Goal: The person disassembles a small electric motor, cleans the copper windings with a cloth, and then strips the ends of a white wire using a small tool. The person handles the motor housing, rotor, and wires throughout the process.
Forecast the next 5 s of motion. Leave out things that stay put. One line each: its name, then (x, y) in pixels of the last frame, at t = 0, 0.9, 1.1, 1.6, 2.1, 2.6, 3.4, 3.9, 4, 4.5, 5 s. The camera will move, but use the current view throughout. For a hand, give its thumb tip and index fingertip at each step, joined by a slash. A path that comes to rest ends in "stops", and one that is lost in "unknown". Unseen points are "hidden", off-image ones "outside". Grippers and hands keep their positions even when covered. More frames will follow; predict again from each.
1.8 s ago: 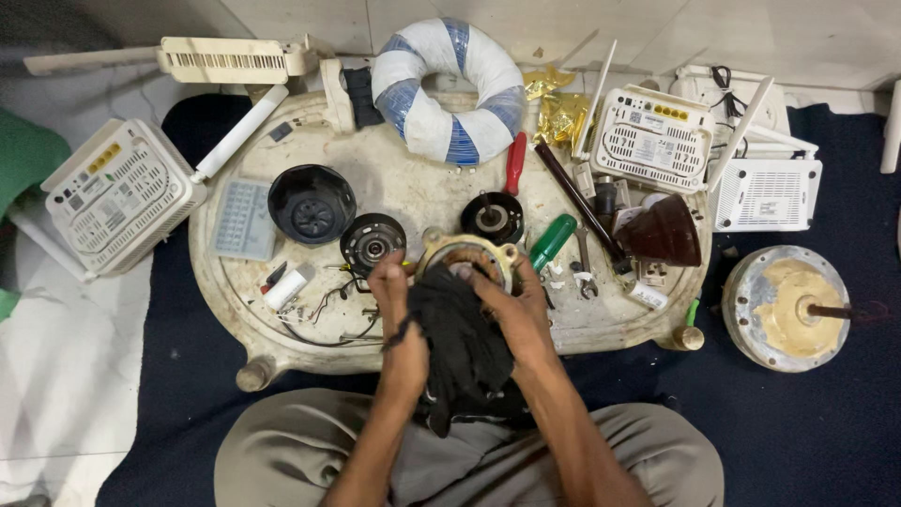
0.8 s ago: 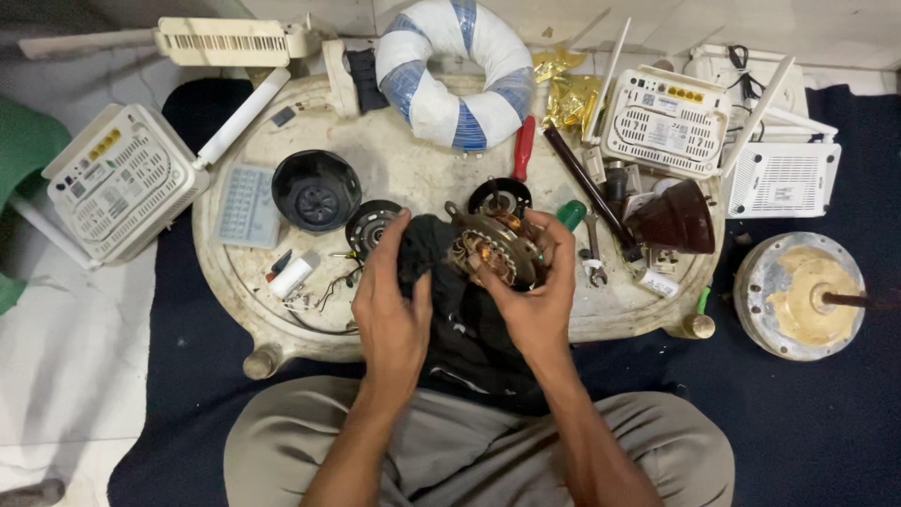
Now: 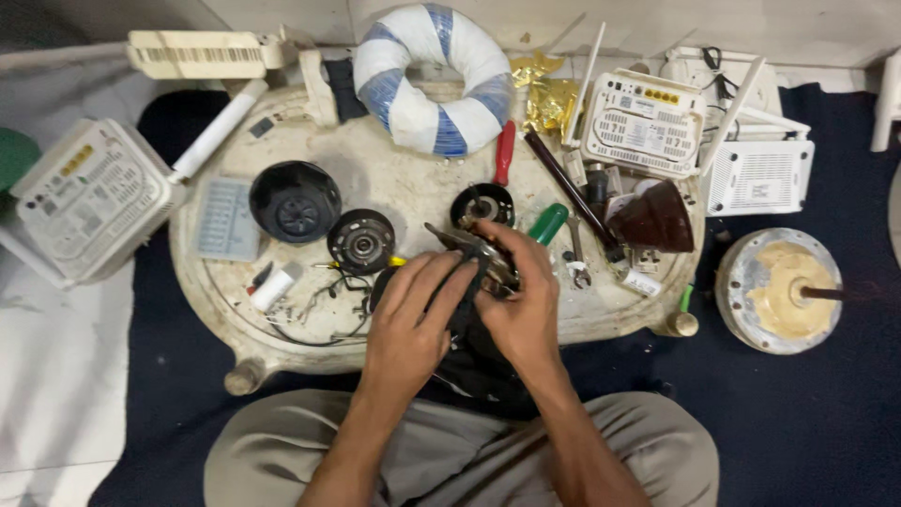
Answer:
motor stator with copper windings: (481, 256) (484, 268) (481, 270) (485, 277) (461, 255) (515, 271) (529, 278) (530, 278) (532, 278) (541, 288) (543, 287)
black cloth: (467, 338) (469, 339) (459, 334) (453, 340) (454, 337) (482, 338) (489, 339) (489, 344) (464, 333) (475, 336) (459, 327)
left hand: (437, 312)/(467, 262) (429, 294)/(441, 243) (402, 279)/(396, 238) (437, 272)/(442, 258) (423, 268)/(415, 248) (507, 359)/(515, 318) (503, 345)/(488, 311) (483, 336)/(484, 303) (500, 348)/(502, 319) (465, 329)/(476, 299) (483, 353)/(498, 324)
right hand: (480, 281)/(490, 226) (482, 289)/(482, 236) (479, 286)/(495, 227) (481, 281)/(500, 232) (499, 254)/(493, 226) (559, 239)/(512, 216) (576, 245)/(526, 220) (586, 242)/(523, 222) (591, 241)/(522, 222) (605, 241)/(516, 225) (608, 246)/(528, 225)

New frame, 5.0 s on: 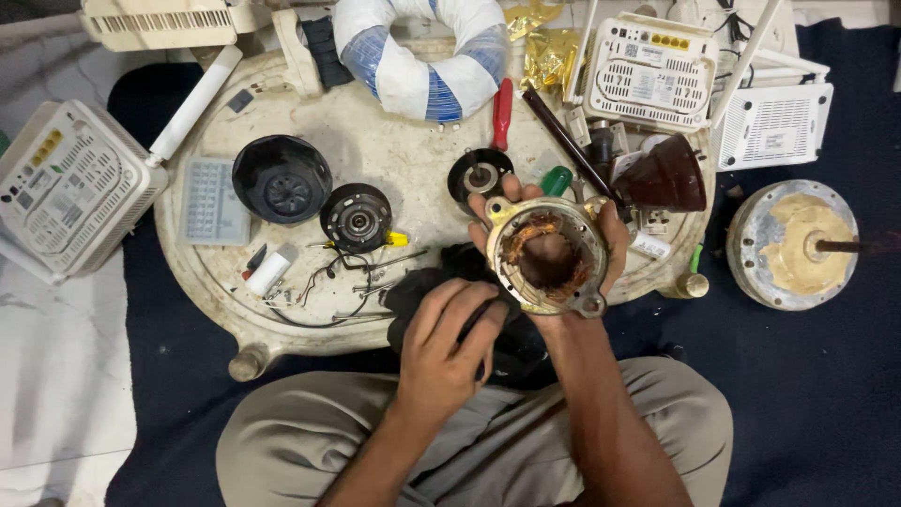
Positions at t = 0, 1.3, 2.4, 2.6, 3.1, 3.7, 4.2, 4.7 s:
motor stator with copper windings: (546, 255) (553, 250) (538, 248) (537, 244) (537, 239) (518, 238) (528, 237) (526, 244)
black cloth: (458, 303) (466, 306) (476, 315) (445, 295) (443, 297) (443, 293) (440, 296) (435, 298)
left hand: (484, 328)/(500, 298) (485, 314)/(499, 284) (480, 298)/(492, 270) (512, 327)/(525, 294) (501, 328)/(516, 290) (516, 330)/(531, 288) (487, 311)/(515, 272) (485, 299)/(505, 257)
right hand: (617, 208)/(529, 188) (621, 201)/(538, 182) (595, 198)/(515, 190) (595, 197)/(517, 189) (602, 196)/(533, 181) (554, 207)/(536, 182) (564, 202)/(544, 180) (532, 215)/(523, 189)

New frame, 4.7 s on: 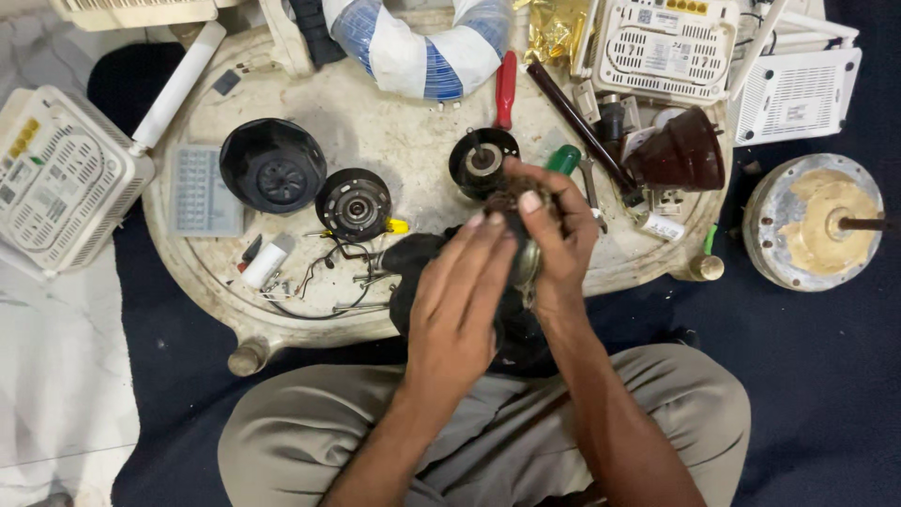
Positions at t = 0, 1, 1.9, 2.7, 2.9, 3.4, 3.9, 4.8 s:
motor stator with copper windings: (524, 228) (499, 276) (517, 272) (542, 249) (542, 247) (533, 252) (534, 240) (518, 244)
black cloth: (429, 289) (468, 317) (471, 318) (479, 319) (484, 323) (485, 331) (490, 321) (482, 324)
left hand: (482, 288)/(502, 244) (439, 282)/(471, 229) (430, 298)/(466, 233) (456, 290)/(474, 239) (471, 284)/(480, 260) (464, 269)/(485, 216) (454, 279)/(477, 231) (454, 279)/(473, 234)
right hand: (530, 198)/(520, 169) (503, 232)/(475, 211) (573, 213)/(494, 216) (618, 179)/(530, 189) (621, 184)/(541, 187) (607, 183)/(530, 189) (604, 174)/(528, 180) (581, 176)/(511, 183)

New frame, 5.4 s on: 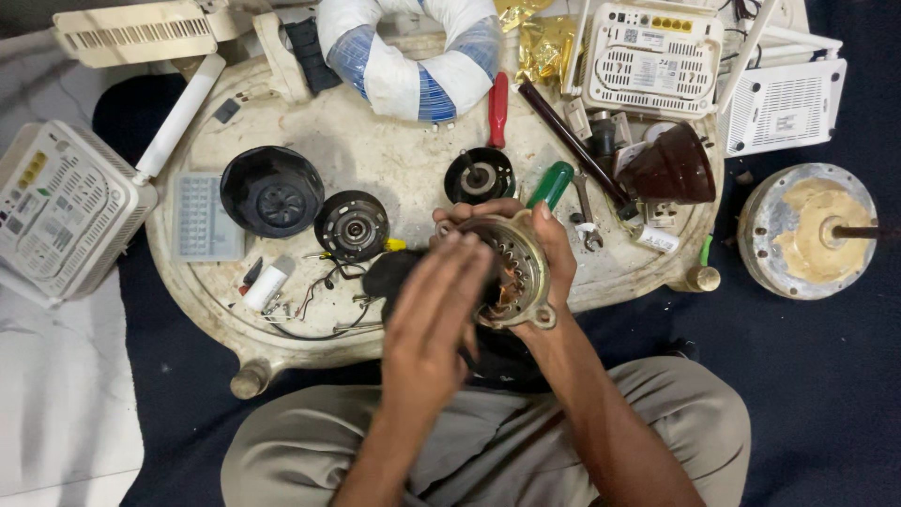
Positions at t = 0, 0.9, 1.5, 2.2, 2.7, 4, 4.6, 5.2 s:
motor stator with copper windings: (507, 270) (504, 272) (498, 280) (493, 278) (510, 265) (511, 261) (515, 257) (515, 254)
left hand: (456, 305)/(483, 244) (463, 313)/(482, 258) (448, 301)/(479, 258) (423, 286)/(400, 248) (469, 301)/(496, 260) (461, 333)/(486, 278) (427, 307)/(443, 252) (456, 308)/(455, 265)
right hand: (547, 204)/(482, 209) (532, 217)/(482, 217) (518, 225)/(477, 224) (527, 218)/(479, 219) (548, 200)/(493, 207) (556, 196)/(500, 208) (574, 195)/(511, 204) (579, 189)/(510, 202)

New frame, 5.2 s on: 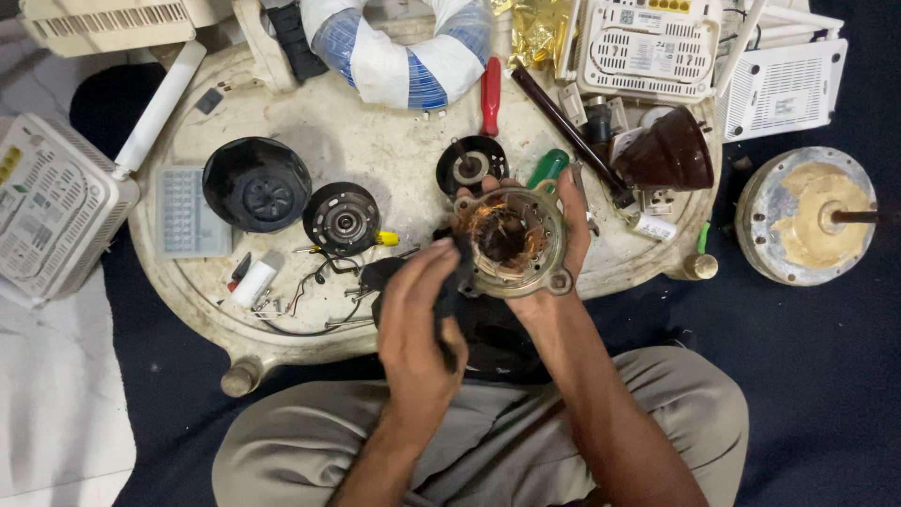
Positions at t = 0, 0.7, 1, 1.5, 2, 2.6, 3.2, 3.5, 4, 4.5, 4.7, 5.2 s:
motor stator with copper windings: (511, 241) (517, 237) (512, 237) (515, 236) (511, 235) (502, 231) (503, 236) (506, 237) (464, 221) (434, 219) stops
black cloth: (472, 317) (449, 299) (438, 290) (458, 301) (465, 302) (439, 291) (465, 308) (467, 304) (460, 307) (451, 308) stops
left hand: (450, 298)/(448, 253) (477, 290)/(496, 249) (494, 303)/(503, 262) (462, 305)/(474, 257) (454, 299)/(466, 253) (489, 323)/(503, 280) (491, 294)/(476, 254) (495, 295)/(477, 247) (444, 258)/(418, 213) (392, 242)/(398, 213) stops
right hand: (576, 172)/(505, 187) (578, 175)/(498, 188) (569, 176)/(494, 193) (560, 182)/(497, 192) (562, 180)/(487, 194) (559, 177)/(493, 192) (557, 172)/(500, 185) (555, 175)/(504, 188) (543, 177)/(498, 190) (487, 208)/(484, 186) (471, 220)/(482, 190) (462, 227)/(485, 189)

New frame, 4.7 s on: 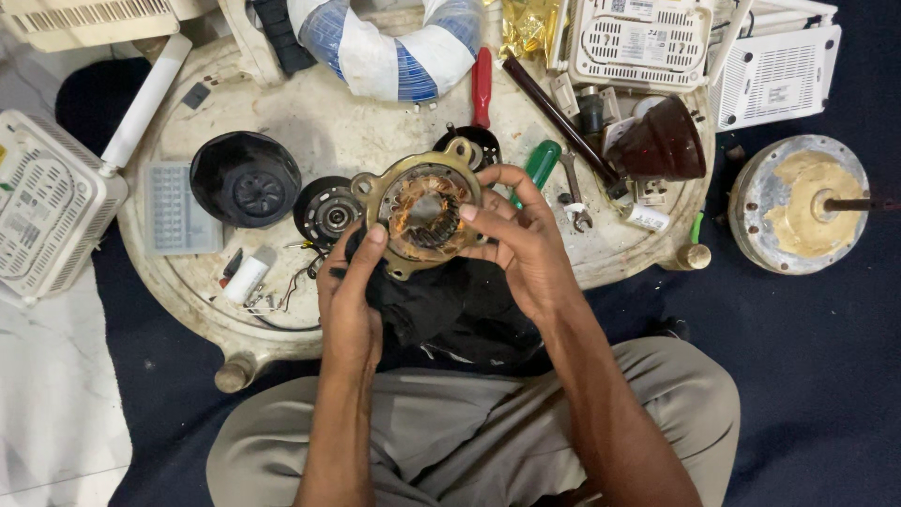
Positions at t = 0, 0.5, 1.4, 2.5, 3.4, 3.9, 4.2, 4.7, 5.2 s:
motor stator with copper windings: (425, 210) (430, 214) (458, 190) (474, 172) (435, 196) (419, 208) (407, 205) (402, 170) (399, 164)
black cloth: (448, 303) (443, 303) (454, 298) (424, 287) (431, 313) (452, 322) (452, 322) (452, 322) (464, 303)
left hand: (378, 234)/(390, 210) (382, 236)/(393, 208) (424, 260)/(414, 216) (490, 289)/(494, 264) (467, 285)/(453, 287) (394, 256)/(401, 247) (393, 240)/(400, 238) (412, 237)/(401, 207) (408, 283)/(384, 251)
right hand: (466, 213)/(477, 182) (457, 220)/(480, 181) (482, 203)/(506, 176) (504, 185)/(532, 164) (463, 206)/(489, 189) (448, 216)/(462, 205) (442, 221)/(451, 210) (453, 231)/(454, 192) (411, 271)/(393, 244)

